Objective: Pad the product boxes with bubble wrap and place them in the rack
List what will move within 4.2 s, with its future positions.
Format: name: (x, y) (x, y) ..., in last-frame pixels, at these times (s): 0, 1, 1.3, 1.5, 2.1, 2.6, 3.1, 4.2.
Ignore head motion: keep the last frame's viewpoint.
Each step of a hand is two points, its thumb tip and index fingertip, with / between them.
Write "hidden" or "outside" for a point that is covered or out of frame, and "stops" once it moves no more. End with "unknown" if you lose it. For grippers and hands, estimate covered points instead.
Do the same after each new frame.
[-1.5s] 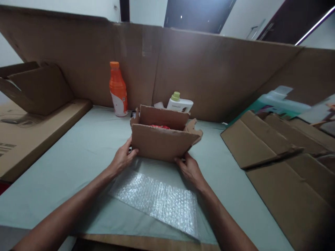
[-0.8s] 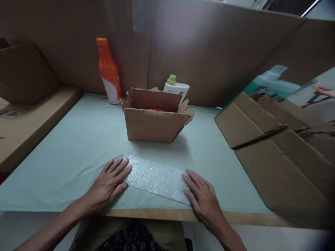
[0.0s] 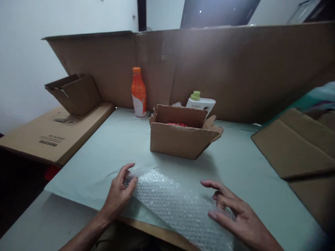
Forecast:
bubble wrap strip: (175, 206) (168, 192) (171, 194) (173, 197) (176, 217) (175, 190) (172, 197) (162, 208)
left hand: (135, 176)/(134, 166) (147, 202)/(152, 182) (132, 184)/(129, 176) (133, 181)/(133, 180) (163, 234)/(174, 205) (161, 200)/(164, 179) (160, 209)/(164, 194) (159, 207)/(153, 186)
right hand: (208, 210)/(225, 220) (190, 213)/(184, 194) (219, 203)/(220, 198) (218, 212)/(217, 207) outside/(177, 248) (186, 233)/(180, 214) (182, 214)/(176, 205) (174, 206)/(169, 202)

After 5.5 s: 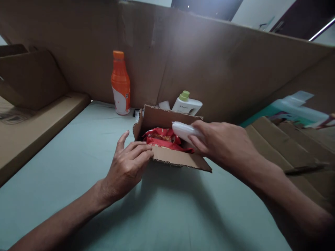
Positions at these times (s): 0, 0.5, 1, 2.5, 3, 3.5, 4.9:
cardboard box with red packet: (170, 142) (166, 141) (166, 141) (148, 157) (242, 170) (256, 158) (236, 144)
bubble wrap strip: (186, 132) (192, 144) hidden (286, 176) stops
left hand: (148, 155)/(155, 156) (149, 151)/(154, 152) (152, 148)/(156, 149) (123, 174)/(116, 163) (198, 159)/(198, 144) (224, 159)/(217, 147) outside/(216, 244)
right hand: (191, 137)/(198, 136) (176, 134)/(177, 133) (178, 135)/(179, 133) (171, 177)/(172, 172) (244, 194)/(251, 189) (230, 192)/(246, 179) (210, 185)/(206, 175)

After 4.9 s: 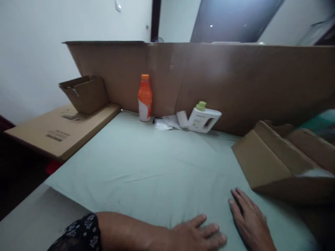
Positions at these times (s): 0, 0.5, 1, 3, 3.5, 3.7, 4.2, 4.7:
cardboard box with white and red packet: (86, 95) (86, 95) (88, 96) (167, 159) (167, 162) (167, 165) (165, 153) (164, 151)
long bubble wrap strip: (182, 119) (182, 119) (182, 119) (182, 119) (182, 119) (183, 118) (232, 188) (227, 196)
left hand: outside (94, 98)/(89, 88) (85, 95)/(80, 100) (140, 169)/(143, 166) (138, 172)/(139, 177) (137, 175)/(136, 179) (139, 166)/(139, 161) (146, 164)/(143, 155)
right hand: (231, 199)/(228, 189) (152, 175)/(149, 165) (154, 175)/(150, 165) (181, 189)/(181, 182) (189, 130)/(186, 126) (182, 120)/(180, 120) (242, 186)/(243, 190) (182, 176)/(183, 166)

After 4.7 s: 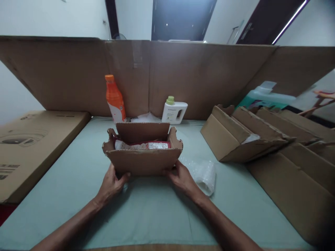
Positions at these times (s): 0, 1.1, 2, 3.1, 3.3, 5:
cardboard box with white and red packet: (143, 151) (153, 131) stops
long bubble wrap strip: (202, 174) (193, 194) (143, 221) (148, 196) (157, 195) (155, 230)
left hand: (129, 169)/(124, 161) (156, 201)/(151, 182) (146, 231)/(145, 216) (159, 216)/(160, 190) (127, 206)/(130, 186) (130, 231)/(152, 215)
right hand: (165, 170)/(164, 159) (206, 181)/(202, 173) (166, 191)/(166, 189) (163, 198)/(157, 181) (187, 196)/(182, 181) outside

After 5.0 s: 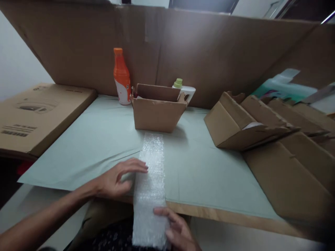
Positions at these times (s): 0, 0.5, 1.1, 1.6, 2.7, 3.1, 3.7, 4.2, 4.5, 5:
cardboard box with white and red packet: (158, 109) (158, 109) (158, 109) (158, 109) (158, 109) (158, 109) (159, 106) (158, 104) (159, 111) (125, 116)
long bubble wrap strip: (151, 188) (154, 168) (153, 168) (153, 169) (154, 180) (164, 179) (200, 101) (158, 111) (162, 106) (162, 106)
left hand: (131, 183)/(150, 174) (142, 185)/(144, 176) (142, 198)/(146, 180) (144, 185)/(146, 170) (155, 189)/(156, 176) (147, 154)/(151, 137) (146, 118)/(151, 118) (143, 112)/(148, 106) (140, 115)/(136, 104) (111, 129)/(107, 125)
right hand: (169, 230)/(155, 211) (174, 206)/(175, 179) (158, 189)/(151, 185) (158, 189)/(152, 181) (156, 184)/(159, 164) (163, 174)/(165, 175) (198, 97)/(198, 91) (161, 103)/(156, 101) (181, 116)/(183, 111) (154, 136)/(154, 125)

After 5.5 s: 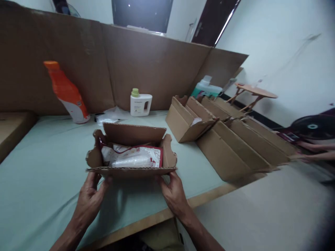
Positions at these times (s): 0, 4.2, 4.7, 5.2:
cardboard box with white and red packet: (133, 153) (217, 155) stops
folded bubble wrap piece: hidden (158, 173) (124, 107) (124, 107)
left hand: (110, 174)/(107, 164) (161, 165)/(155, 163) (111, 106)/(103, 101) (187, 149)/(182, 127)
right hand: (157, 173)/(156, 167) (276, 132)/(266, 130) (253, 131)/(253, 136) (279, 118)/(286, 120)

